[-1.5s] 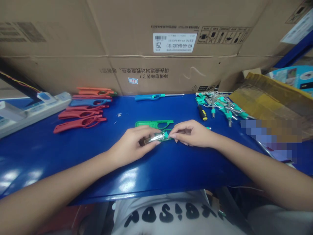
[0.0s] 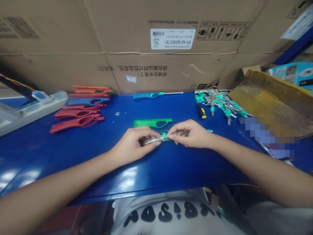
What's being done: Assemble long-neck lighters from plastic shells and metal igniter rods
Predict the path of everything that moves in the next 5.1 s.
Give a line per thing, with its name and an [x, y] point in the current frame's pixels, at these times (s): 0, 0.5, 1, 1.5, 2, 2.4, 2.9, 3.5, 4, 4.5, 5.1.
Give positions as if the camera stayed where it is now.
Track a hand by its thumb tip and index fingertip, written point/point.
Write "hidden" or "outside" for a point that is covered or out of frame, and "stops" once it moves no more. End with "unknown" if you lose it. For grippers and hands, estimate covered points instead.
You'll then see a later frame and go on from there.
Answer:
right hand: [168, 139]/[168, 139] [168, 138]/[168, 139] [169, 139]/[168, 140] [168, 139]/[167, 141] [167, 140]/[168, 141] [167, 138]/[168, 138] [165, 139]/[167, 138] [166, 137]/[164, 137] [165, 136]/[167, 137] [168, 130]/[167, 131] [170, 130]/[166, 132]

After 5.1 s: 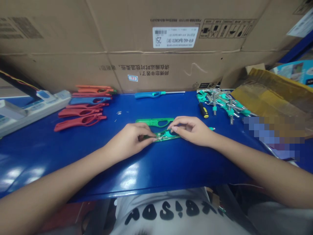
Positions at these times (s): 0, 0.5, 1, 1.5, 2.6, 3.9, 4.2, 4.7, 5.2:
green plastic shell cover half: [155, 121] [155, 121] [155, 121] [155, 121] [155, 121] [160, 121] [161, 122] stops
green plastic shell base half: [163, 138] [163, 138] [163, 138] [163, 138] [163, 138] [164, 137] [163, 138] [169, 136] [169, 136]
left hand: [156, 140]/[159, 139] [155, 141]/[158, 139] [155, 141]/[157, 140] [154, 140]/[158, 141] [154, 141]/[157, 139] [154, 140]/[156, 138] [152, 139]/[154, 138] [163, 150]/[171, 138] [163, 149]/[170, 138]
right hand: [172, 129]/[168, 131] [172, 146]/[160, 138] [172, 145]/[160, 137] [172, 146]/[159, 137] [173, 144]/[159, 137] [177, 124]/[173, 123] [176, 139]/[174, 132] [176, 137]/[175, 136] [178, 129]/[172, 128]

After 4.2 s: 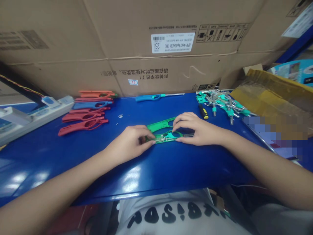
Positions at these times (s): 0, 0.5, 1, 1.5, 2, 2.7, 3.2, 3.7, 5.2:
green plastic shell cover half: [160, 125] [160, 125] [163, 124] [165, 122] [163, 130] [164, 135] [165, 135] [164, 132] [164, 139]
left hand: [153, 142]/[155, 140] [164, 152]/[172, 140] [164, 151]/[171, 140] [161, 144]/[169, 132] [156, 138]/[162, 127] [159, 143]/[164, 133] [157, 144]/[160, 136] [157, 140]/[159, 132] [162, 148]/[164, 143]
right hand: [177, 140]/[174, 134] [176, 139]/[176, 138] [179, 131]/[173, 130] [179, 122]/[180, 122] [174, 131]/[171, 123] [175, 139]/[173, 132] [174, 141]/[173, 132] [176, 135]/[173, 131] [176, 140]/[168, 139]

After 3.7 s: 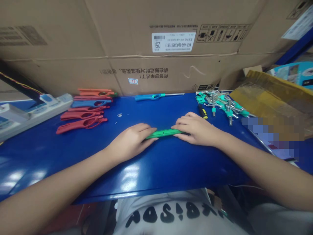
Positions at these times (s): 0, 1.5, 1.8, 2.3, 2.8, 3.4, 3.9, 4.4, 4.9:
green plastic shell cover half: [163, 132] [164, 139] [163, 132] [162, 131] [159, 126] [160, 133] [160, 135] [163, 132] [160, 135]
green plastic shell base half: [163, 136] [164, 141] [163, 134] [162, 134] [159, 129] [160, 137] [160, 138] [163, 136] hidden
small teal nozzle collar: hidden [212, 127] [204, 126] [191, 124] [181, 123] [177, 131] [177, 132] [182, 127] [181, 131]
black and yellow screwdriver: [203, 112] [203, 112] [203, 112] [203, 112] [203, 112] [203, 112] [203, 112] [203, 112] [198, 105]
left hand: [156, 139]/[158, 131] [161, 147]/[163, 142] [156, 140]/[158, 137] [154, 139]/[155, 134] [151, 133]/[152, 127] [153, 139]/[156, 133] [153, 141]/[156, 136] [158, 139]/[160, 128] [150, 141]/[156, 131]
right hand: [175, 135]/[172, 131] [175, 139]/[167, 139] [178, 135]/[172, 132] [175, 135]/[172, 126] [182, 124]/[175, 120] [177, 132]/[176, 132] [177, 133]/[175, 134] [180, 130]/[181, 129] [197, 110]/[198, 105]

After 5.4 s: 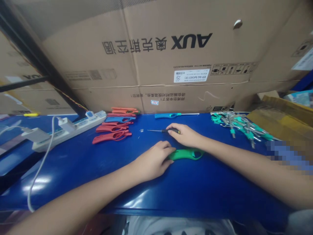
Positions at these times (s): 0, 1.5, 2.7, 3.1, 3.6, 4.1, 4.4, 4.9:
green plastic shell cover half: [183, 154] [191, 153] stops
black and yellow screwdriver: [171, 131] [203, 132] [198, 141] [201, 129] [198, 131] [200, 135] [196, 137] [204, 140]
left hand: [172, 161]/[178, 152] [180, 153]/[180, 153] [185, 166]/[182, 168] [185, 164]/[183, 149] [182, 162]/[184, 150] [183, 162]/[186, 151] stops
right hand: [170, 131]/[166, 131] [204, 121]/[201, 128] [182, 147]/[185, 123] [189, 134]/[194, 112] [186, 136]/[190, 115] [184, 141]/[186, 119] [189, 135]/[181, 119] [188, 140]/[182, 124]

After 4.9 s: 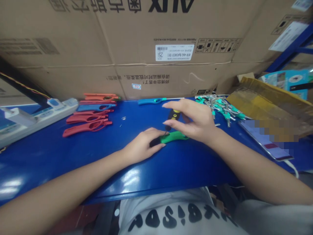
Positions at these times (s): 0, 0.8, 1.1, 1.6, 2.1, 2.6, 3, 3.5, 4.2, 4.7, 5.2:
metal igniter rod assembly with teal trigger: [218, 125] [221, 129] [222, 131] [219, 132] [221, 131] hidden hidden hidden hidden hidden hidden
black and yellow screwdriver: [173, 117] [170, 117] [168, 120] [166, 120] [172, 123] [166, 121] [168, 122] [172, 120] [170, 123] [167, 123] [171, 124]
right hand: [167, 123]/[160, 107] [172, 113]/[158, 102] [170, 119]/[156, 106] [170, 118]/[157, 106] [165, 127]/[159, 112] [170, 117]/[155, 107] [170, 119]/[157, 109] [169, 122]/[161, 109] [169, 125]/[158, 112] [170, 119]/[157, 111] [168, 126]/[161, 116]

